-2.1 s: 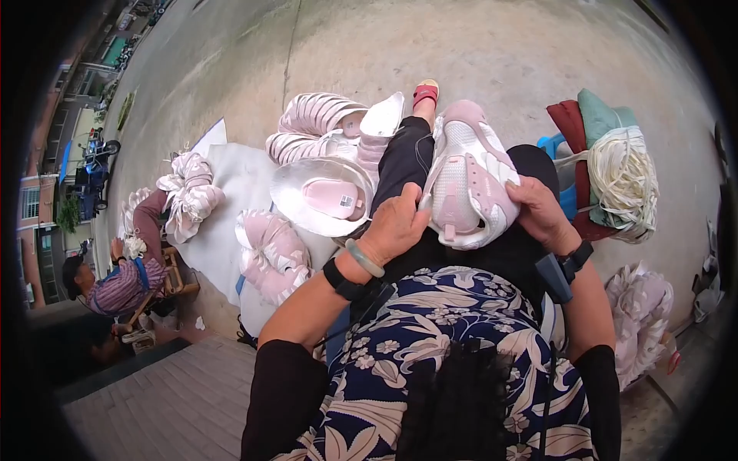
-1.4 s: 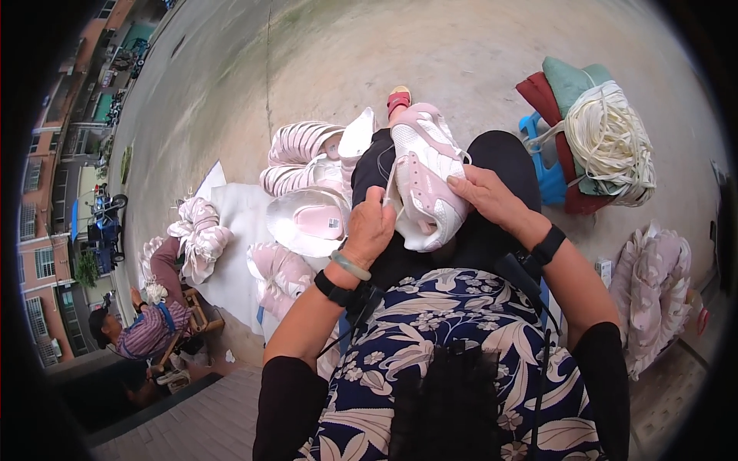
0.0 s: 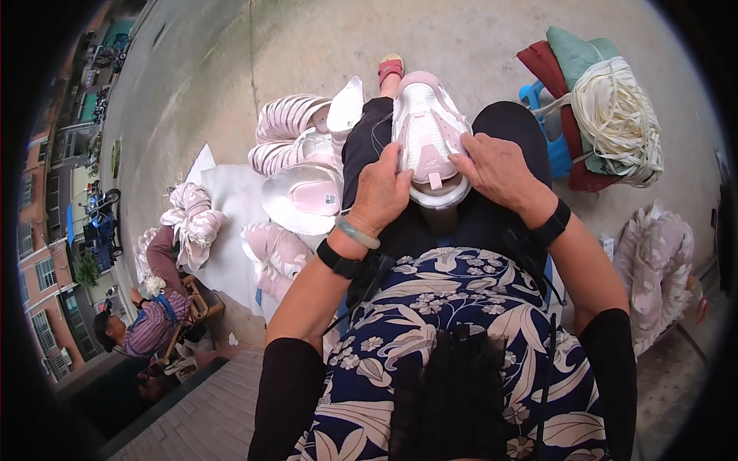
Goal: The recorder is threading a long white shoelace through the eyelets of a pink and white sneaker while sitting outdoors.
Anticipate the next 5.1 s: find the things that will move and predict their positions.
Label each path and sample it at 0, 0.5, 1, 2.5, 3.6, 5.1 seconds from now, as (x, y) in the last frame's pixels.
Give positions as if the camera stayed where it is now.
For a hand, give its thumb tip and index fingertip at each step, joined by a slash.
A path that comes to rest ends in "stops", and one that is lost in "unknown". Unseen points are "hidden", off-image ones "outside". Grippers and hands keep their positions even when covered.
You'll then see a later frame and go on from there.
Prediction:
pink and white sneaker: (430, 141) (428, 141) (427, 136) (447, 121) stops
long white shoelace: hidden hidden hidden (490, 134) (457, 195) (467, 187)
left hand: (408, 169)/(399, 146) (404, 174)/(402, 151) (404, 167)/(402, 149) (469, 184)/(464, 130) (440, 202)/(430, 206) (438, 196)/(429, 200)
right hand: (454, 159)/(472, 156) (454, 164)/(468, 157) (449, 166)/(463, 161) (445, 197)/(447, 190) (581, 94)/(606, 95) (569, 100)/(586, 84)

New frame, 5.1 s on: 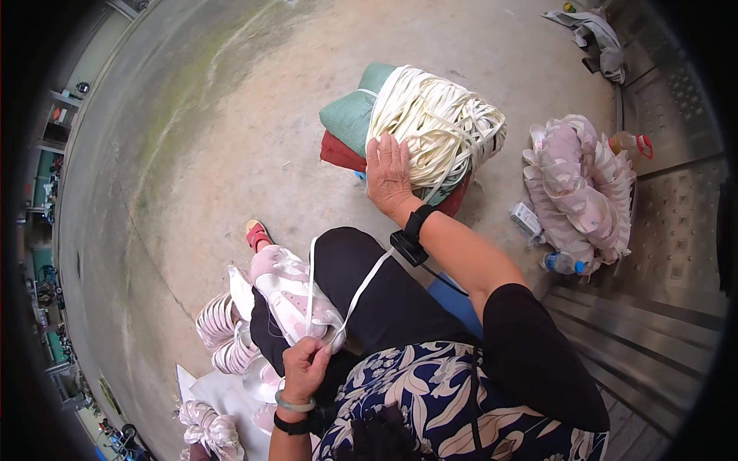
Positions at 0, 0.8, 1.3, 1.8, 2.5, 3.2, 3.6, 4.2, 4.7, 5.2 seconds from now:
long white shoelace: (344, 323) (292, 292) (325, 293) (329, 282) (334, 282) (333, 288) (322, 312) (349, 283) (357, 288) (322, 331)
left hand: (328, 347)/(325, 353) (307, 316)/(305, 319) (296, 327)/(294, 331) (309, 327)/(307, 330) (309, 333)/(308, 336) (315, 337)/(316, 337) (310, 340)/(309, 343) (282, 367)/(284, 371) (309, 345)/(307, 343) (315, 355)/(316, 354)
right hand: (373, 168)/(374, 141) (308, 299)/(301, 282) (352, 255)/(355, 254) (376, 125)/(392, 129) (371, 129)/(381, 110) (353, 250)/(349, 226) (338, 297)/(346, 291) (423, 189)/(429, 194) (317, 354)/(310, 340) (327, 322)/(337, 315)

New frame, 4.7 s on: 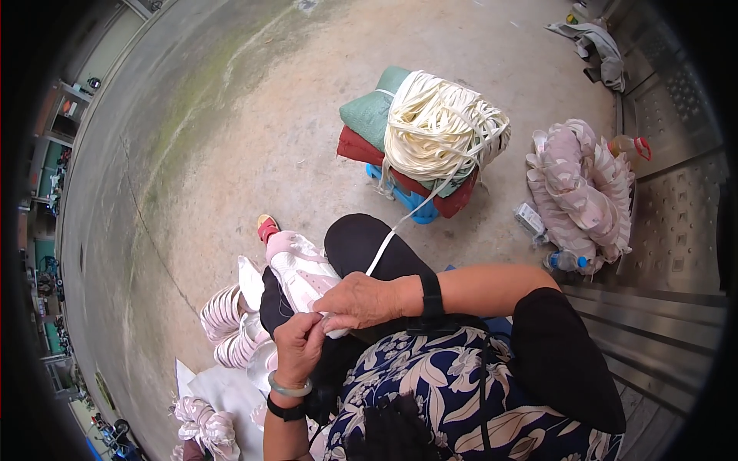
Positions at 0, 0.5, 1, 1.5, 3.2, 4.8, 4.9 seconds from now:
pink and white sneaker: (303, 277) (303, 277) (303, 277) (303, 277) (319, 278) (329, 274) (330, 275)
long white shoelace: (374, 265) (336, 310) (375, 267) (388, 264) (304, 270) stops
left hand: (323, 321)/(322, 320) (327, 336)/(328, 336) (334, 331)/(333, 330) (335, 323)/(330, 323) (303, 275)/(295, 278) stops
right hand: (331, 330)/(325, 317) (343, 299)/(352, 293) (335, 330)/(322, 317) (334, 325)/(337, 316) unknown

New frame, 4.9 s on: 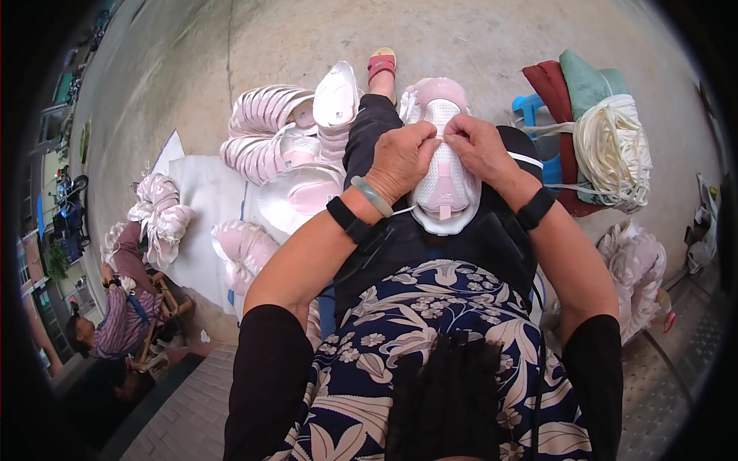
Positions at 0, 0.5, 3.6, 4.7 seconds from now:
long white shoelace: (442, 138) (451, 139) (464, 155) (444, 137)
left hand: (437, 141)/(433, 136) (428, 129)/(420, 129) (71, 114)/(72, 120) (437, 169)/(440, 162)
right hand: (448, 137)/(449, 136) (463, 155)/(469, 135) unknown

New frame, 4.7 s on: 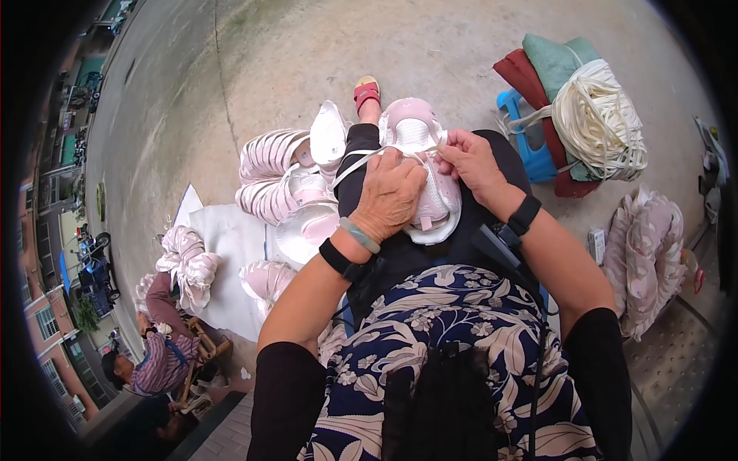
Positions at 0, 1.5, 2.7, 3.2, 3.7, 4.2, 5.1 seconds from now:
pink and white sneaker: (426, 171) (424, 168) (429, 166) (436, 163) (430, 165) (442, 161) (436, 170)
long white shoelace: (420, 153) (389, 155) (361, 148) (375, 146) (375, 147) (375, 146) (386, 147)
left hand: (418, 184)/(419, 177) (379, 157)/(380, 165) (402, 148)/(397, 151) (414, 174)/(406, 161) (402, 175)/(394, 165) (413, 169)/(407, 157) (401, 174)/(401, 159)
right hand: (439, 147)/(438, 149) (417, 184)/(412, 169) (418, 184)/(409, 159) (425, 187)/(416, 163) (413, 176)/(409, 161) (415, 167)/(413, 154) (419, 172)/(413, 157)

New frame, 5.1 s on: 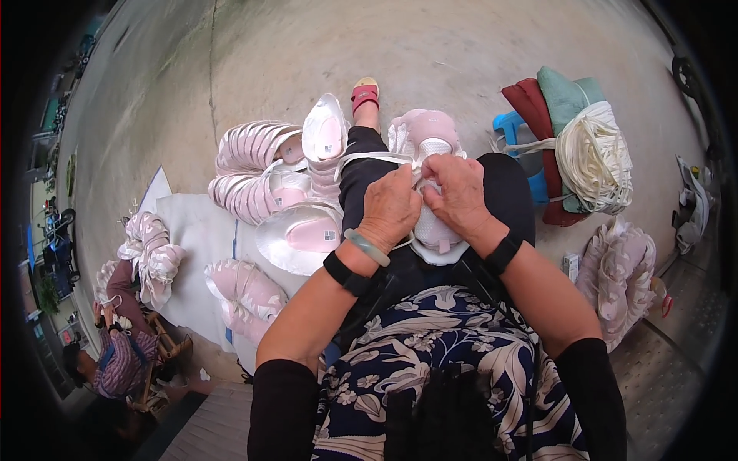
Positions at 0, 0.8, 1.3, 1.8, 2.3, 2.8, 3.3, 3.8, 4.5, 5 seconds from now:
long white shoelace: (398, 158) (393, 157) (440, 187) (447, 191) (439, 186) (438, 186) (435, 183) (430, 184) (430, 185) (437, 205)
left hand: (410, 189)/(411, 173) (409, 183)/(408, 173) (403, 185)/(392, 168) (417, 174)/(418, 157) (414, 172)/(408, 165) (414, 189)/(413, 187) (415, 206)/(419, 196) (409, 171)/(400, 169) (410, 164)/(400, 164) (410, 169)/(393, 172)
right hand: (429, 189)/(427, 174) (419, 187)/(418, 185) (554, 269)/(560, 280) (524, 238)/(529, 230) (465, 219)/(468, 203) (453, 216)/(464, 206) (460, 200)/(458, 185) (455, 209)/(454, 203) (453, 216)/(453, 208) (476, 268)/(482, 264)

